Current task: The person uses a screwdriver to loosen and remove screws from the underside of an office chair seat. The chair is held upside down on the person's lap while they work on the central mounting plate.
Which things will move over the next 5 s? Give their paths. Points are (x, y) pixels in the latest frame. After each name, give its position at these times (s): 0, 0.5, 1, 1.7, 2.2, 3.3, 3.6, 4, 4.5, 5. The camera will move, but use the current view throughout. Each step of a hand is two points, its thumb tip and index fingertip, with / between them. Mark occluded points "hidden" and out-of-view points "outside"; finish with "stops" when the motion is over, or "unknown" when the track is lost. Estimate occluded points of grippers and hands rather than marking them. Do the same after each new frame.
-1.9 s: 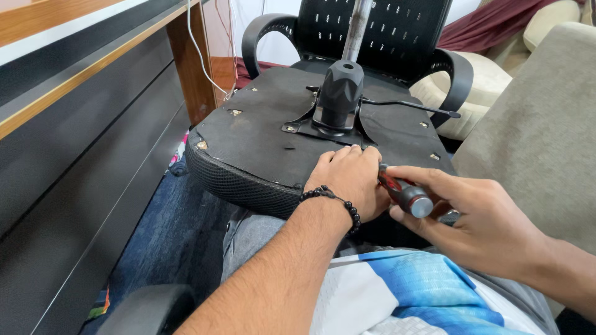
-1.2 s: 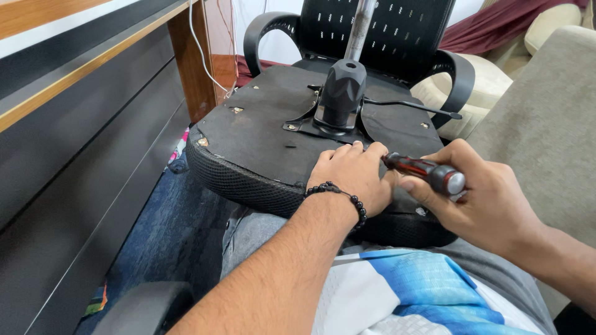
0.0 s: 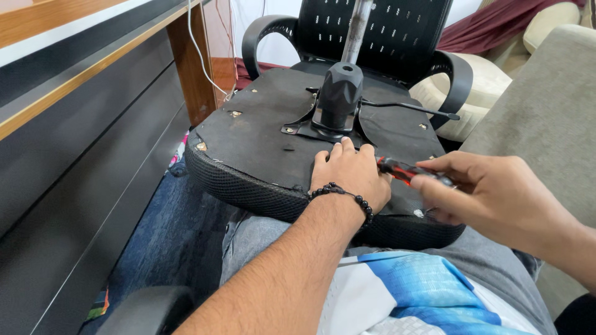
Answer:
red and black screwdriver: (402, 172) (408, 172) (407, 186) (403, 182) (404, 180) (411, 180) (411, 179) (407, 185) (417, 177) (408, 175)
left hand: (386, 171)/(363, 156) (392, 175)/(365, 153) (409, 198)/(365, 157) (397, 191)/(366, 155) (390, 188)/(365, 162) (395, 187)/(367, 162) (394, 190)/(367, 163) (402, 187)/(365, 161) (406, 188)/(365, 163) (402, 186)/(366, 159)
right hand: (420, 184)/(424, 178) (418, 196)/(429, 176) (407, 181)/(438, 227) (418, 181)/(416, 203) (427, 170)/(413, 192) (427, 162)/(405, 196) (430, 164)/(420, 198) (433, 177)/(429, 208) (433, 164)/(427, 187) (421, 164)/(401, 196)

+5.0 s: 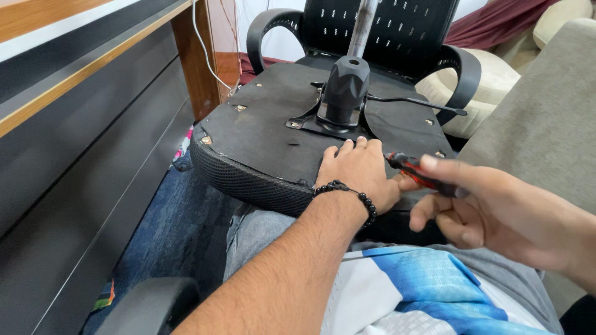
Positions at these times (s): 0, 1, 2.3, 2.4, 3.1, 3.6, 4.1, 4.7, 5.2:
red and black screwdriver: (415, 170) (405, 181) (402, 182) (403, 181) (403, 181) (402, 181) (403, 177) (405, 182) (408, 187)
left hand: (408, 182)/(372, 154) (401, 187)/(374, 157) (390, 190)/(374, 160) (389, 191)/(374, 160) (396, 184)/(376, 160) (390, 185)/(375, 163) (391, 182)/(373, 169) (392, 182)/(378, 162) (399, 196)/(375, 161)
right hand: (430, 159)/(408, 192) (413, 218)/(404, 169) (395, 201)/(397, 166) (395, 200)/(398, 166) (403, 212)/(405, 170) (415, 224)/(405, 174) (416, 217)/(437, 184) (410, 220)/(423, 173) (422, 223)/(394, 182)

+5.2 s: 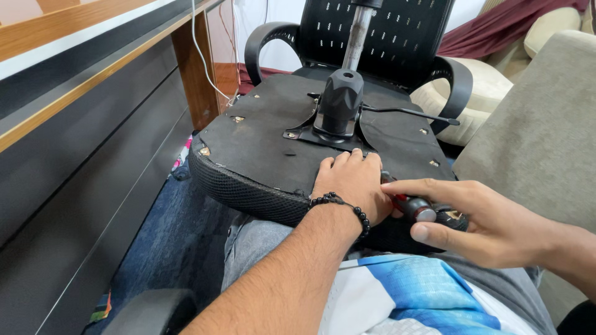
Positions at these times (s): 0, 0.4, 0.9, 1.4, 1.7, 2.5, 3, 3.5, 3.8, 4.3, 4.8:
red and black screwdriver: (399, 195) (399, 194) (401, 197) (401, 194) (401, 184) (402, 189) (400, 189) (411, 177) (401, 194) (394, 193) (396, 195)
left hand: (392, 205)/(369, 170) (392, 203)/(368, 167) (392, 198)/(369, 169) (388, 201)/(367, 166) (390, 185)/(370, 165) (392, 193)/(370, 165) (396, 191)/(370, 168) (399, 182)/(375, 160) (402, 194)/(369, 165) (395, 192)/(367, 168) (396, 196)/(366, 167)
right hand: (414, 231)/(387, 191) (402, 230)/(400, 182) (423, 222)/(391, 182) (405, 233)/(384, 193) (412, 220)/(409, 175) (409, 233)/(391, 185) (402, 219)/(396, 184) (419, 206)/(420, 171) (413, 235)/(391, 189) (409, 232)/(401, 189) (422, 232)/(394, 192)

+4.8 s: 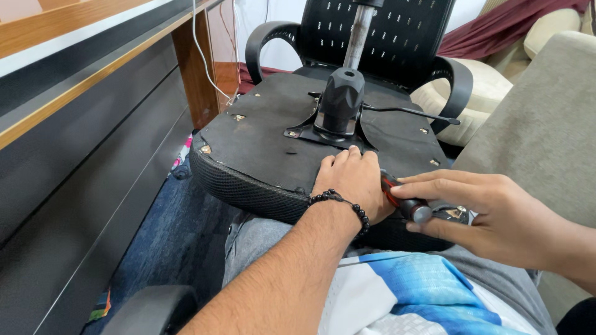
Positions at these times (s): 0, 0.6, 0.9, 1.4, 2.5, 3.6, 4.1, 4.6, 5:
red and black screwdriver: (396, 194) (400, 184) (405, 184) (399, 191) (399, 187) (400, 195) (401, 197) (400, 188) (399, 190)
left hand: (395, 195)/(366, 166) (402, 192)/(371, 171) (408, 189)/(372, 170) (393, 198)/(368, 172) (395, 204)/(377, 173) (393, 199)/(379, 173) (392, 197)/(376, 170) (395, 191)/(375, 174) (385, 196)/(372, 169)
right hand: (421, 231)/(394, 190) (417, 222)/(425, 184) (421, 216)/(424, 175) (398, 226)/(404, 175) (414, 225)/(403, 185) (419, 227)/(389, 183) (423, 233)/(389, 189) (407, 227)/(412, 181) (403, 219)/(391, 182)

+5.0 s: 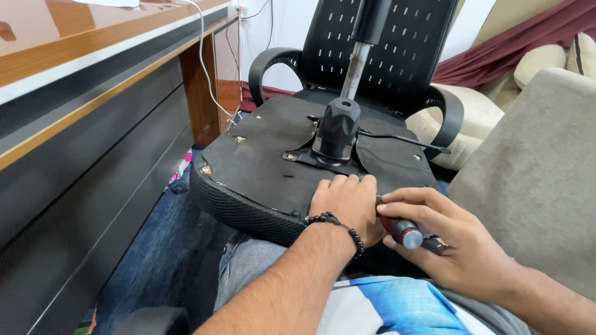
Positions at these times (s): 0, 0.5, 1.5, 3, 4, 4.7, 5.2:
right hand: (394, 245)/(383, 210) (385, 240)/(395, 207) (386, 242)/(394, 209) (389, 248)/(388, 209) (396, 244)/(384, 209) (389, 233)/(413, 207) (389, 245)/(389, 211)

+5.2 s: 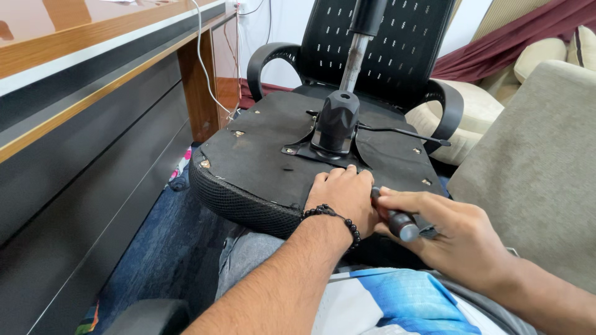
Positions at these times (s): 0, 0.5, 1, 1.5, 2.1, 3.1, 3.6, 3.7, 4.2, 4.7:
red and black screwdriver: (388, 210) (389, 210) (389, 212) (389, 211) (388, 211) (392, 197) (387, 206) (384, 206) (399, 197) (392, 200)
left hand: (379, 212)/(362, 188) (375, 213)/(365, 186) (377, 211)/(364, 187) (381, 213)/(363, 187) (384, 213)/(362, 186) (384, 200)/(348, 179) (376, 198)/(359, 179) (374, 200)/(355, 184) (388, 203)/(357, 182) (383, 203)/(353, 182)
right hand: (387, 234)/(387, 200) (388, 236)/(379, 196) (401, 234)/(375, 203) (397, 238)/(374, 203) (398, 237)/(377, 202) (390, 221)/(409, 194) (385, 231)/(393, 196) (391, 232)/(393, 195) (408, 218)/(408, 189) (395, 219)/(406, 193)

